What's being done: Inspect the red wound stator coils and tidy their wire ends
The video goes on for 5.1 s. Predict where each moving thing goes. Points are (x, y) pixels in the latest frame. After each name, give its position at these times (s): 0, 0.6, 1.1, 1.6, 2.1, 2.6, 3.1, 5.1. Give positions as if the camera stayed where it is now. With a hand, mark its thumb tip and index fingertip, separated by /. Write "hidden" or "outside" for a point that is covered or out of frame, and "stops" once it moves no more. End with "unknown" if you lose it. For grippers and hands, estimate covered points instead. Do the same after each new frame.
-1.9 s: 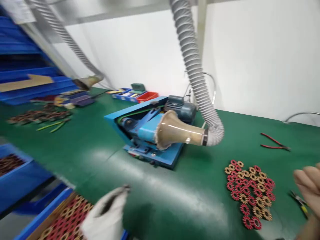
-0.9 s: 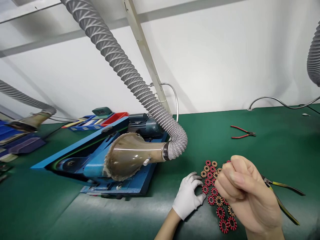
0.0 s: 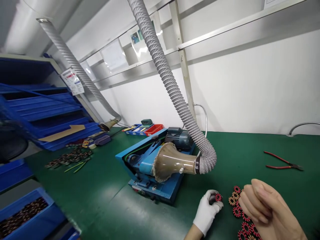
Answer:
red wound stator coil: (218, 197) (235, 180) (233, 189) (235, 194) (232, 193) (231, 194) (234, 190) (224, 190)
left hand: (224, 205)/(220, 197) (234, 187)/(240, 178) (236, 199)/(234, 187) (245, 205)/(237, 195) (240, 202)/(232, 194) (247, 210)/(234, 190) (242, 192)/(232, 188) (231, 198)/(231, 190)
right hand: (252, 183)/(267, 210) (265, 182)/(271, 206) (234, 185)/(228, 186) (240, 187)/(235, 186) (250, 174)/(249, 191) (236, 191)/(237, 202) (239, 181)/(239, 197) (235, 181)/(240, 198)

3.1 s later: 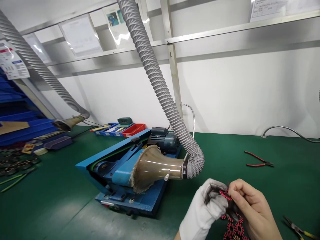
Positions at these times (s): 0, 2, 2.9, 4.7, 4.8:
red wound stator coil: (225, 196) (217, 199) (227, 206) (226, 201) (226, 201)
left hand: (233, 198)/(222, 194) (226, 209)/(222, 196) unknown
right hand: (231, 187)/(229, 203) (227, 186)/(229, 203) (229, 201)/(230, 212) unknown

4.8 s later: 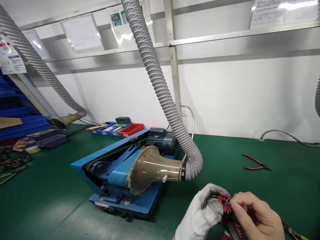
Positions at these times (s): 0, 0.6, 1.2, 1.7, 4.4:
red wound stator coil: (225, 204) (226, 204) (221, 200) (225, 204) (231, 215)
left hand: (225, 203)/(225, 201) (226, 202)/(230, 197) (230, 201)/(227, 204) (227, 201)/(225, 206) (245, 217)/(233, 207)

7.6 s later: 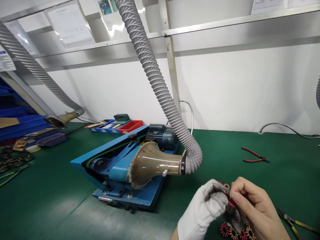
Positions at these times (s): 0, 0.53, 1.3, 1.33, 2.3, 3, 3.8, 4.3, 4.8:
red wound stator coil: (231, 202) (230, 202) (220, 193) (220, 193) (227, 205) (221, 196) (215, 202) (213, 202) (211, 203)
left hand: (228, 194)/(226, 202) (226, 192)/(225, 199) (224, 200)/(229, 188) (224, 199)/(227, 188) (223, 197)/(225, 194) (228, 206)/(221, 202) (212, 204)/(220, 202) (210, 198)/(217, 204) (209, 203)/(215, 207)
right hand: (232, 187)/(234, 209) (230, 186)/(234, 207) (230, 188)/(229, 204) (229, 189)/(229, 205) (242, 187)/(234, 191) (223, 199)/(225, 206) (230, 199)/(224, 200) (230, 184)/(235, 210) (225, 199)/(219, 202)

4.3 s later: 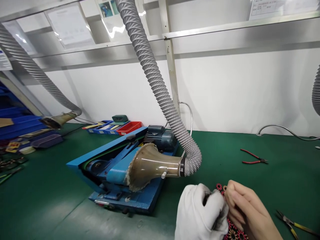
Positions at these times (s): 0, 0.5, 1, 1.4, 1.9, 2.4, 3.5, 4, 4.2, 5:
right hand: (229, 186)/(235, 212) (225, 201)/(219, 204) (229, 188)/(233, 216) (225, 200)/(218, 207) (226, 194)/(225, 204) (223, 194)/(224, 207) (223, 196)/(222, 200) (223, 187)/(231, 211) (228, 191)/(229, 210) (225, 192)/(223, 201)

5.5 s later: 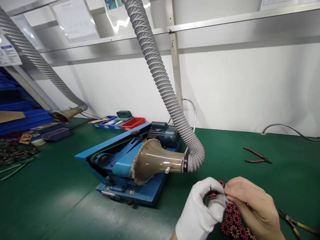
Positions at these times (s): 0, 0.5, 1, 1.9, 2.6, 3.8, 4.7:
red wound stator coil: (214, 196) (211, 198) (214, 196) (216, 183) (223, 186) (226, 187) (219, 194)
left hand: (219, 201)/(220, 201) (215, 194)/(219, 203) (221, 206)/(224, 202) (217, 176)/(217, 179) (221, 199)/(226, 187) (220, 209)/(221, 182) (217, 192)/(218, 197)
right hand: (230, 195)/(222, 200) (227, 189)/(226, 202) (225, 197)/(225, 205) (216, 184)/(217, 176) (227, 184)/(220, 177) (234, 181)/(222, 174) (224, 187)/(214, 181)

